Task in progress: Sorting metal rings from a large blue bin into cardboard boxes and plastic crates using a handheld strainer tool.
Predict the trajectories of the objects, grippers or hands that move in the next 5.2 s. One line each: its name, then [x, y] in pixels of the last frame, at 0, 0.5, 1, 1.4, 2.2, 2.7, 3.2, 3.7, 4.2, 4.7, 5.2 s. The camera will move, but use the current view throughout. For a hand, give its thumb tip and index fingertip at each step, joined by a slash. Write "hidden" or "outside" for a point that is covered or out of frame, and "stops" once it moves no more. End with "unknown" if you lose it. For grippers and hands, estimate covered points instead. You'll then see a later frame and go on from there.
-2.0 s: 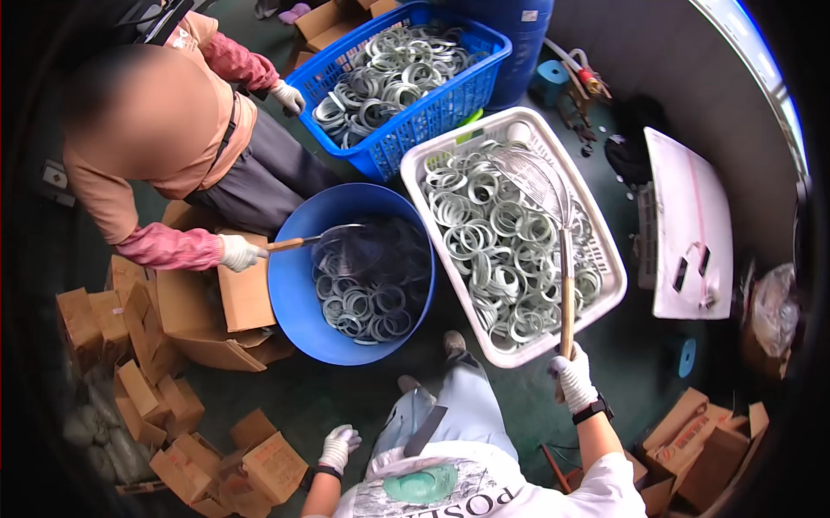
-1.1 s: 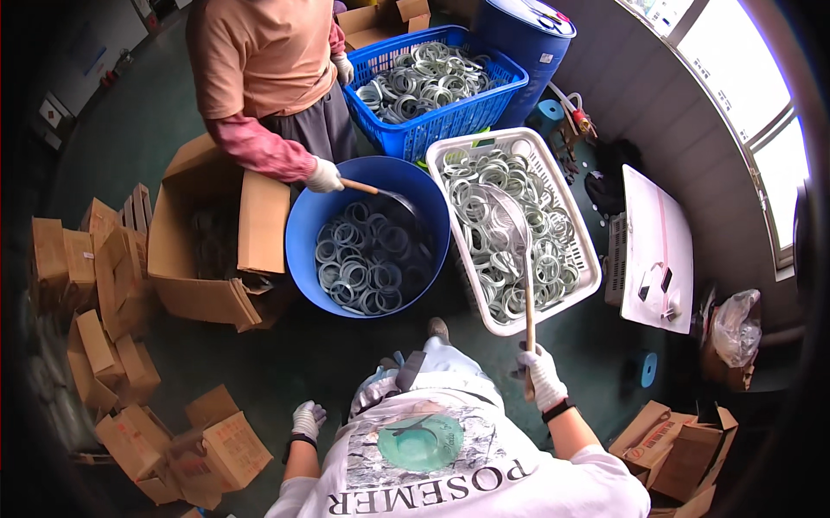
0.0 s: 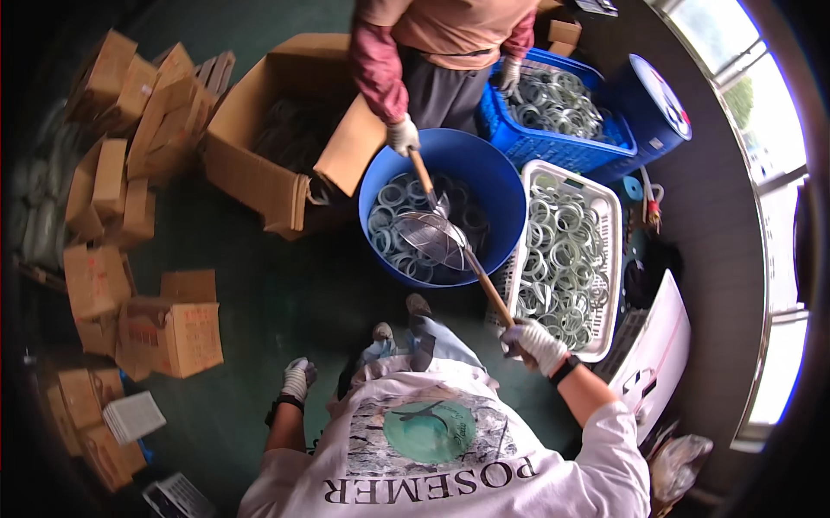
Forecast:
wire strainer with wooden handle: [468, 259] [493, 262] [475, 264] [488, 259] [490, 248] [498, 256] [475, 277] [479, 275] [475, 263] [482, 269] [478, 257]
left hand: [304, 358]/[304, 358] [346, 390]/[343, 390] [331, 383]/[330, 382] [330, 381]/[327, 381] [328, 371]/[326, 368] [320, 369]/[318, 367] [329, 361]/[327, 356] [324, 364]/[322, 361] [323, 372]/[323, 370] [329, 378]/[328, 375] [329, 369]/[328, 366]
right hand: [507, 337]/[505, 333] [517, 294]/[514, 286] [497, 293]/[490, 281] [500, 299]/[502, 284] [513, 278]/[513, 278] [508, 308]/[510, 296] [492, 305]/[490, 304] [501, 313]/[507, 317] [479, 268]/[490, 274] [498, 299]/[505, 307] [483, 271]/[489, 275]

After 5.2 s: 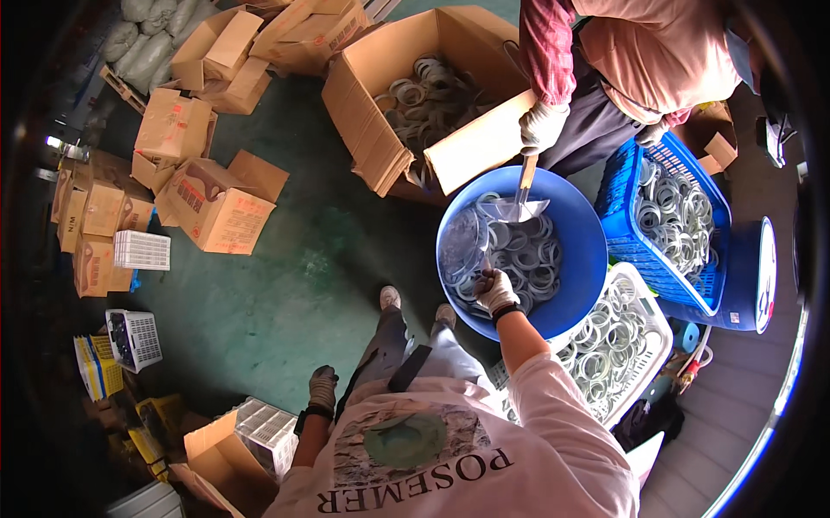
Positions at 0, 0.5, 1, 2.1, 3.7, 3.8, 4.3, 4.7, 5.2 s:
wire strainer with wooden handle: [482, 258] [497, 267] [489, 269] [509, 262] [527, 269] [521, 261] [502, 280] [495, 278] [488, 288]
left hand: [331, 367]/[331, 364] [324, 352]/[324, 349] [328, 359]/[328, 356] [321, 354]/[322, 351] [317, 347]/[316, 345] [322, 345]/[319, 342] [339, 353]/[339, 354] [327, 341]/[326, 336] [328, 355]/[329, 358]
right hand: [488, 272]/[494, 276] [536, 310]/[529, 295] [506, 324]/[508, 305] [551, 310]/[545, 294] [571, 300]/[562, 287] [569, 293]/[559, 281] [556, 307]/[553, 312] [532, 317]/[527, 305] [505, 341]/[508, 325]

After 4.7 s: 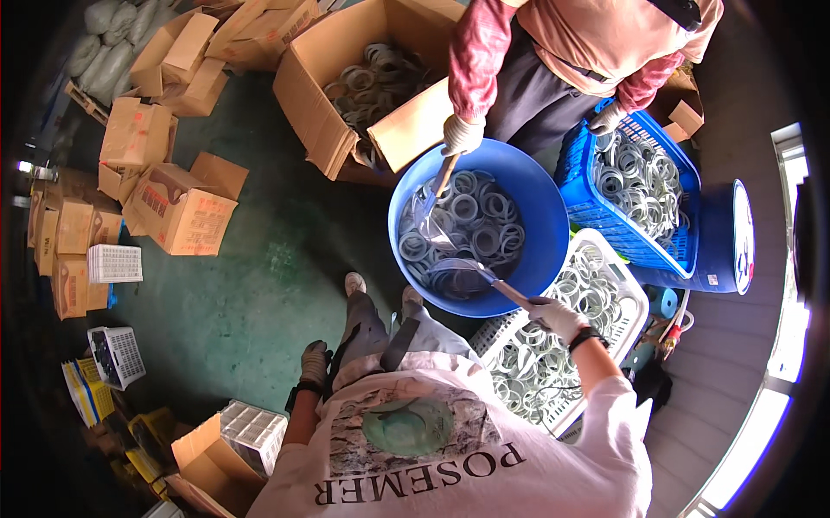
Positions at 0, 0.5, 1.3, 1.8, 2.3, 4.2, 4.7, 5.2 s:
wire strainer with wooden handle: [490, 277] [483, 287] [471, 264] [475, 263] [472, 271] [489, 251] [504, 269] [465, 255]
left hand: [324, 343]/[322, 338] [325, 358]/[326, 360] [335, 360]/[335, 361] [333, 374]/[332, 371] [340, 370]/[339, 365] [334, 371]/[335, 371] [339, 373]/[341, 372] [329, 365]/[325, 359]
right hand: [528, 315]/[523, 303] [502, 340]/[504, 324] [483, 310]/[486, 299] [471, 285]/[475, 287] [480, 304]/[483, 307] [491, 287]/[494, 290] [514, 310]/[523, 316] [471, 279]/[477, 283]

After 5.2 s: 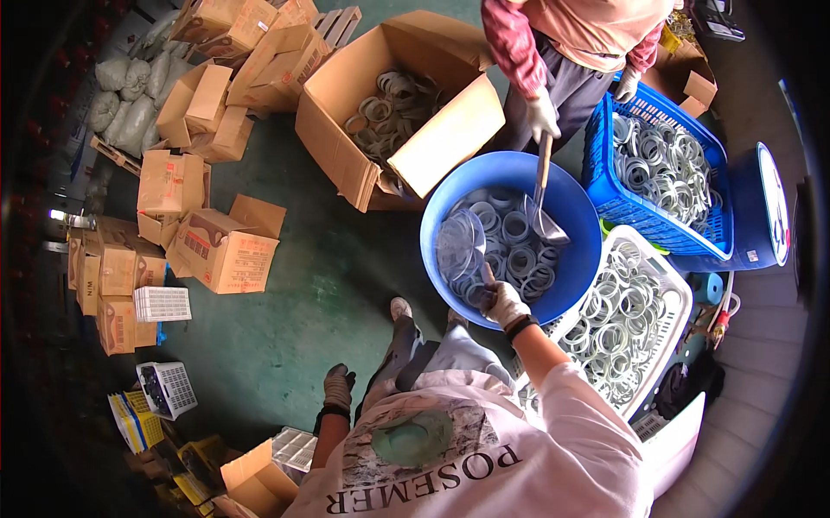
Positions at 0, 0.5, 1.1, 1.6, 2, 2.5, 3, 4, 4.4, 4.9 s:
wire strainer with wooden handle: [480, 260] [501, 285] [529, 284] [497, 291] [487, 294] [480, 300] [495, 309] [529, 304] [544, 280] [496, 278]
left hand: [346, 369]/[343, 363] [352, 368]/[351, 365] [338, 276]/[338, 273] [327, 252]/[327, 251] [350, 224]/[353, 222] [351, 236]/[353, 235] [360, 255]/[363, 251] [444, 295]/[450, 290] [440, 292]/[444, 285] [490, 300]/[481, 304]
right hand: [486, 284]/[492, 288] [506, 322]/[510, 319] [500, 325]/[509, 315] [465, 345]/[488, 334] [453, 329]/[470, 326] [448, 337]/[464, 337] [484, 352]/[489, 345] [510, 357]/[515, 342] [522, 308]/[521, 301] [468, 361]/[484, 342]

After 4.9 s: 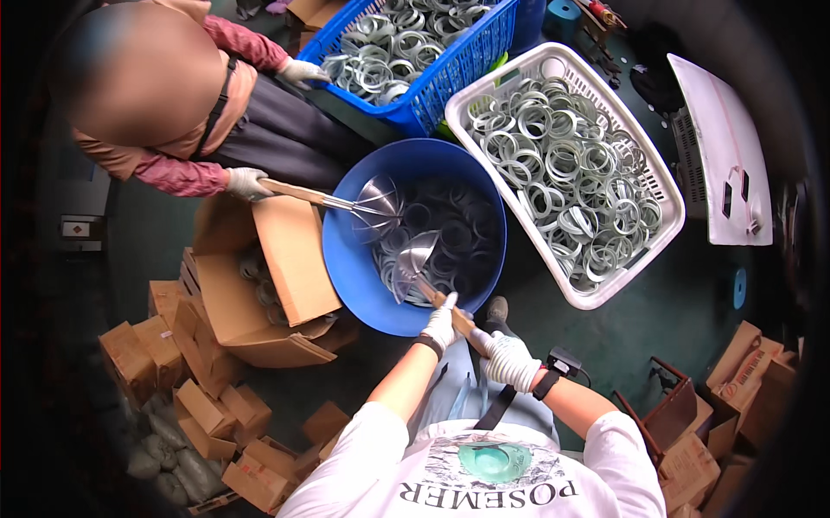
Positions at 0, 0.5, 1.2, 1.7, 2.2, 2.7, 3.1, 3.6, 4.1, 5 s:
wire strainer with wooden handle: [428, 287] [398, 291] [389, 285] [384, 288] [384, 276] [385, 258] [398, 288] [402, 271] [412, 281] [445, 276]
left hand: [455, 295]/[456, 304] [415, 304]/[414, 303] [298, 508]/[303, 508] [403, 291]/[390, 292] [397, 291]/[375, 275] [395, 270]/[374, 256] [410, 307]/[388, 292] [410, 283]/[406, 282] [419, 295]/[417, 299] [451, 288]/[448, 292]
right hand: [487, 358]/[477, 334] [448, 335]/[435, 312] [438, 332]/[430, 308] [414, 326]/[412, 316] [393, 319]/[392, 317] [393, 299]/[390, 297] [405, 334]/[404, 335] [404, 296]/[402, 298] [392, 306]/[395, 311] [411, 304]/[419, 307]

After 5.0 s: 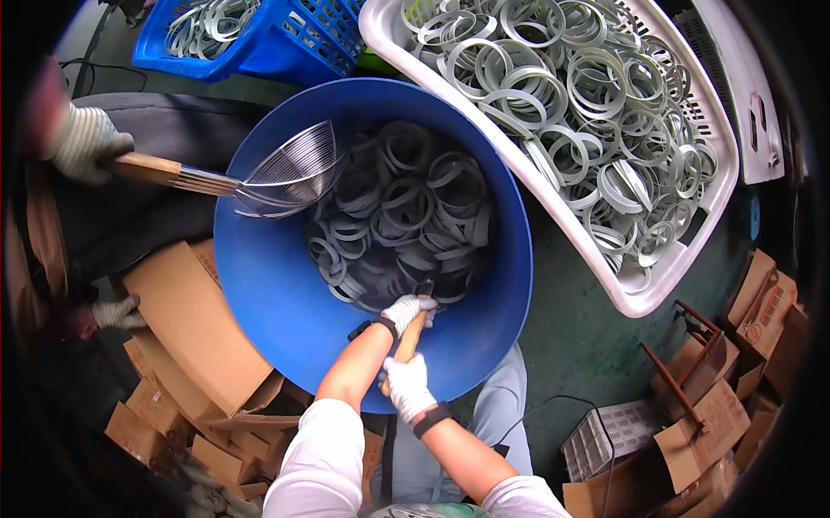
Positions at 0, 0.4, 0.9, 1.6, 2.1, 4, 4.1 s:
wire strainer with wooden handle: [424, 293] [428, 287] [412, 287] [414, 295] [430, 304] [430, 398] [434, 414]
bunch of metal rings: hidden [436, 217] [399, 196] [389, 188] [400, 194] [353, 311] [354, 328]
left hand: [437, 302]/[433, 307] [441, 302]/[438, 303] [430, 300]/[426, 299] [436, 316]/[431, 312] [452, 324]/[446, 322] [467, 391]/[458, 386] [473, 400]/[466, 397]
right hand: [384, 359]/[398, 355] [395, 381]/[410, 368] [398, 395]/[413, 377] [411, 414]/[426, 392] [434, 423]/[449, 399] [473, 499]/[484, 477] [472, 517]/[487, 491]

